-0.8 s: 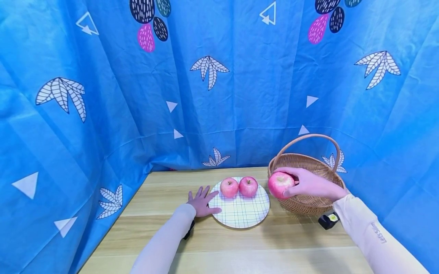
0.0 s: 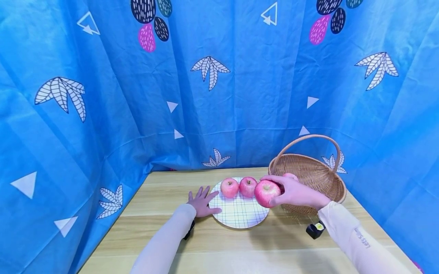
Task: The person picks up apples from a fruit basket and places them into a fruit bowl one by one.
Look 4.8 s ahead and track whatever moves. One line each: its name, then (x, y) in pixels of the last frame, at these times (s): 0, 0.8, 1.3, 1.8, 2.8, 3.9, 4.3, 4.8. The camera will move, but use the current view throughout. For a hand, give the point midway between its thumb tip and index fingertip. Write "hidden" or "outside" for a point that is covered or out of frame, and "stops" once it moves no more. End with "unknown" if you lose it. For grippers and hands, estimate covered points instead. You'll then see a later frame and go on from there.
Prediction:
red apple: (267, 193) (257, 199) (253, 200) (251, 202) (243, 204) (235, 205) stops
right hand: (262, 193) (252, 198) (248, 199) (245, 201) (238, 204) (229, 204) stops

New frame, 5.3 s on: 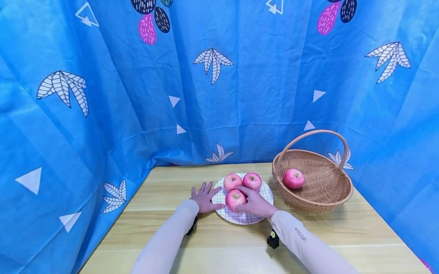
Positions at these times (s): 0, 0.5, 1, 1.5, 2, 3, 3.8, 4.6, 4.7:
right hand: (230, 198) (230, 197) (230, 196) (229, 197) (231, 197) (245, 197) (256, 193) (271, 186) (273, 185)

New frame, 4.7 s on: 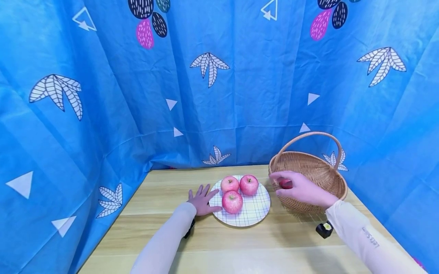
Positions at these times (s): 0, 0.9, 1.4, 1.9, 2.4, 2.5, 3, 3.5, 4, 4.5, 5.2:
red apple: (287, 181) (287, 181) (287, 181) (287, 181) (287, 181) (287, 181) (287, 181) (300, 183) (305, 194) (303, 190) (304, 188)
right hand: (270, 186) (285, 173) (290, 168) (291, 165) (291, 166) (291, 166) (292, 168) (295, 173) (297, 179) (298, 182) (297, 185)

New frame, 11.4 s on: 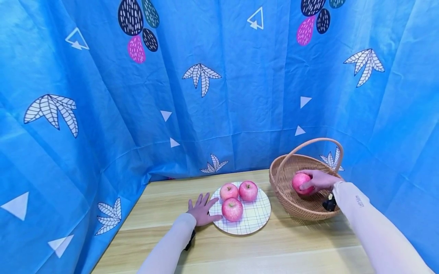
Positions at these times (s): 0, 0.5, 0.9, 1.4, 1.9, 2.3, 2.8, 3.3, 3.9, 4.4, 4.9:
red apple: (303, 183) (304, 181) (305, 179) (306, 178) (306, 177) (306, 177) (306, 178) (305, 180) (301, 183) (295, 187) (289, 191)
right hand: (296, 183) (298, 180) (297, 178) (299, 177) (300, 177) (300, 177) (301, 178) (299, 180) (295, 184) (288, 188) (284, 193)

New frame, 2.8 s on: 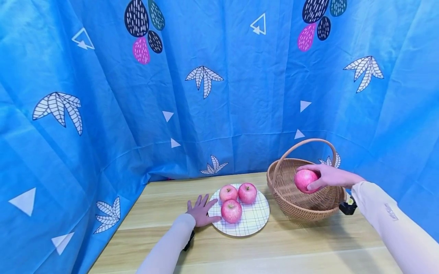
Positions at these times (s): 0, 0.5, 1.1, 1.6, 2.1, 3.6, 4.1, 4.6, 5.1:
red apple: (306, 180) (305, 182) (301, 185) (294, 189) (289, 192) (271, 199) (266, 200) (261, 202) (257, 204)
right hand: (300, 180) (299, 182) (295, 186) (288, 190) (284, 194) (264, 200) (258, 201) (253, 204) (249, 205)

